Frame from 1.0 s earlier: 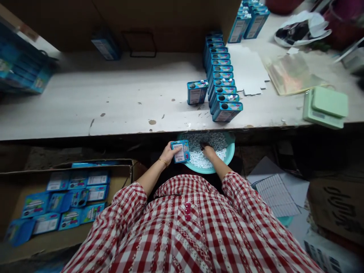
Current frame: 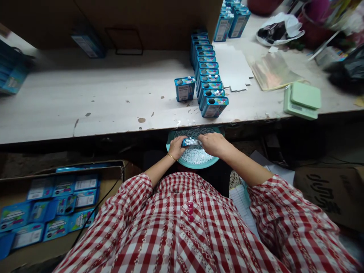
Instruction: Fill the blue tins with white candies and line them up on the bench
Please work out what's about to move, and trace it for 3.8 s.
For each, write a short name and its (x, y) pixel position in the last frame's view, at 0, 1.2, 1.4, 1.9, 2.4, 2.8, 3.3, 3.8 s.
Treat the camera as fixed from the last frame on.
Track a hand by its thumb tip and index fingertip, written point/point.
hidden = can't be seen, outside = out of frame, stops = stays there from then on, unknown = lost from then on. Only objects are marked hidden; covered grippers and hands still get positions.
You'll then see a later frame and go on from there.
metal scoop: (195, 141) (200, 140) (196, 141) (206, 141) (191, 147) (197, 140) (192, 139) (191, 147)
blue candy tin: (188, 143) (183, 141) (187, 142) (182, 141) (172, 138) (184, 140) (186, 141) (175, 139)
left hand: (187, 147)/(188, 140) (185, 145)/(182, 137) (187, 146)/(187, 138) (183, 145)/(180, 137) (176, 142)/(170, 134) (185, 144)/(183, 136) (186, 145)/(185, 138) (178, 142)/(172, 135)
right hand: (204, 143)/(200, 141) (209, 146)/(204, 140) (206, 143)/(201, 139) (217, 144)/(212, 142) (199, 150)/(195, 146) (207, 145)/(202, 140) (205, 140)/(203, 140) (193, 150)/(190, 148)

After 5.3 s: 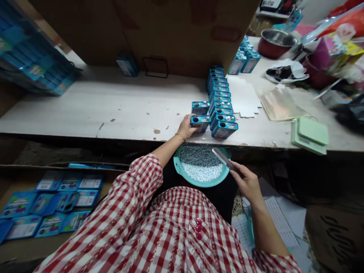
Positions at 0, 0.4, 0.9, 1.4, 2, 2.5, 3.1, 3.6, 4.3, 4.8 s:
metal scoop: (222, 158) (212, 162) (205, 161) (204, 164) (208, 161) (196, 162) (204, 157) (200, 156) (195, 161) (203, 157)
blue candy tin: (86, 199) (86, 199) (80, 200) (78, 190) (163, 170) (174, 160) (190, 157) (191, 158) (178, 153) (192, 157)
left hand: (200, 128)/(196, 116) (127, 147)/(121, 145) (96, 196)/(81, 203) (85, 185)/(78, 189) (165, 169)/(163, 162) (175, 161)/(172, 156) (189, 162)/(191, 153) (190, 162)/(191, 154) (179, 158)/(175, 149) (191, 161)/(192, 153)
right hand: (231, 171)/(229, 162) (217, 172)/(218, 164) (207, 169)/(212, 163) (207, 171)/(209, 167) (216, 166)/(213, 163) (196, 163)/(194, 161) (214, 162)/(209, 156) (211, 159)/(209, 160) (201, 165)/(198, 161) (214, 162)/(209, 158)

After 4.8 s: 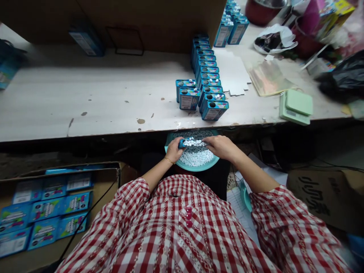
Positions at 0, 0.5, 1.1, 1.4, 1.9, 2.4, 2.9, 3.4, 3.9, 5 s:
metal scoop: (197, 143) (204, 141) (194, 145) (198, 142) (198, 142) (189, 150) (197, 144) (193, 143) (188, 149) (198, 146)
blue candy tin: (185, 144) (182, 143) (168, 141) (182, 142) (182, 143) (172, 141) (181, 142) (183, 145) (174, 143) (182, 145)
left hand: (184, 148)/(184, 140) (181, 148)/(179, 140) (171, 145)/(164, 137) (182, 147)/(181, 139) (182, 148)/(181, 140) (174, 145)/(168, 137) (180, 147)/(179, 139) (182, 149)/(183, 141) (175, 148)/(171, 140) (179, 150)/(181, 141)
right hand: (208, 146)/(203, 142) (217, 145)/(211, 143) (198, 149)/(195, 144) (208, 148)/(202, 142) (211, 145)/(206, 143) (190, 151)/(187, 148) (206, 150)/(200, 144) (205, 147)/(201, 147) (194, 152)/(191, 150) (208, 151)/(204, 146)

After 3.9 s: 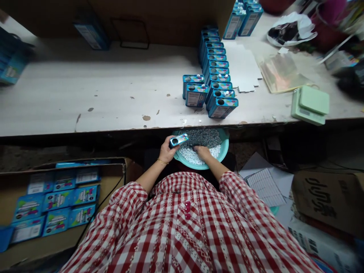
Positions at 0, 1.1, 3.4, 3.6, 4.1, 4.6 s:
metal scoop: (193, 147) (204, 144) (203, 149) (204, 149) (205, 148) hidden
blue candy tin: (179, 141) (187, 143) (199, 103) stops
blue candy tin: (59, 199) (59, 199) hidden (69, 173) (150, 154) (164, 167)
left hand: (180, 146)/(176, 138) (184, 148)/(186, 139) unknown
right hand: (199, 150)/(196, 148) (214, 150)/(210, 145) (206, 155)/(207, 150) (207, 154)/(206, 150) (214, 151)/(211, 148) unknown

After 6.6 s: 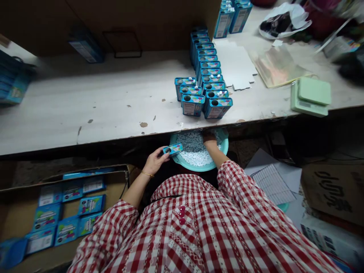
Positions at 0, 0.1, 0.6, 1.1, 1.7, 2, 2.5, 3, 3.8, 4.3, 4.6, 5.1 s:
metal scoop: hidden (199, 140) (199, 148) (198, 144) (197, 147) (207, 142) (194, 148) (199, 145) (201, 150) (197, 149) (199, 146) (198, 144)
blue candy tin: (173, 150) (172, 152) (170, 151) (172, 148) (190, 147) (187, 146) (174, 143) (186, 145) (178, 144) (172, 142) (186, 146) (184, 147)
left hand: (168, 154)/(167, 148) (170, 156)/(168, 148) (169, 153)/(167, 149) (174, 152)/(171, 146) (188, 152)/(188, 144) (186, 151)/(184, 143) (174, 146)/(171, 141) (185, 149)/(184, 142) (179, 148)/(176, 141) (174, 147)/(169, 141) (185, 150)/(184, 143) (185, 151)/(183, 143)

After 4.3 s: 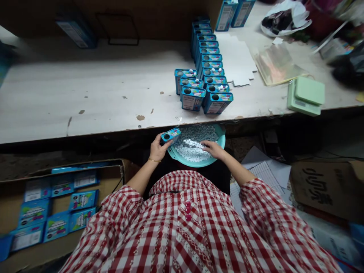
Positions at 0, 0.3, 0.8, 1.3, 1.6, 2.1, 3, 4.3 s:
metal scoop: (195, 144) (198, 141) (198, 139) (190, 145) (193, 143) (193, 142) (213, 142) (208, 152)
blue candy tin: (171, 136) (184, 141) (183, 141) (175, 139) (170, 137) (185, 142) (184, 138) (189, 100)
left hand: (172, 141)/(168, 135) (184, 145)/(183, 137) (183, 146)/(182, 138) (176, 144)/(172, 136) (172, 142)/(167, 135) (185, 146)/(184, 138) (176, 142)/(180, 133) (191, 104)/(197, 77)
right hand: (203, 149)/(199, 144) (208, 145)/(203, 141) (209, 143)/(207, 141) (193, 149)/(191, 147) (200, 149)/(195, 145) (202, 144)/(202, 144) (221, 146)/(218, 142) (216, 156)/(211, 152)

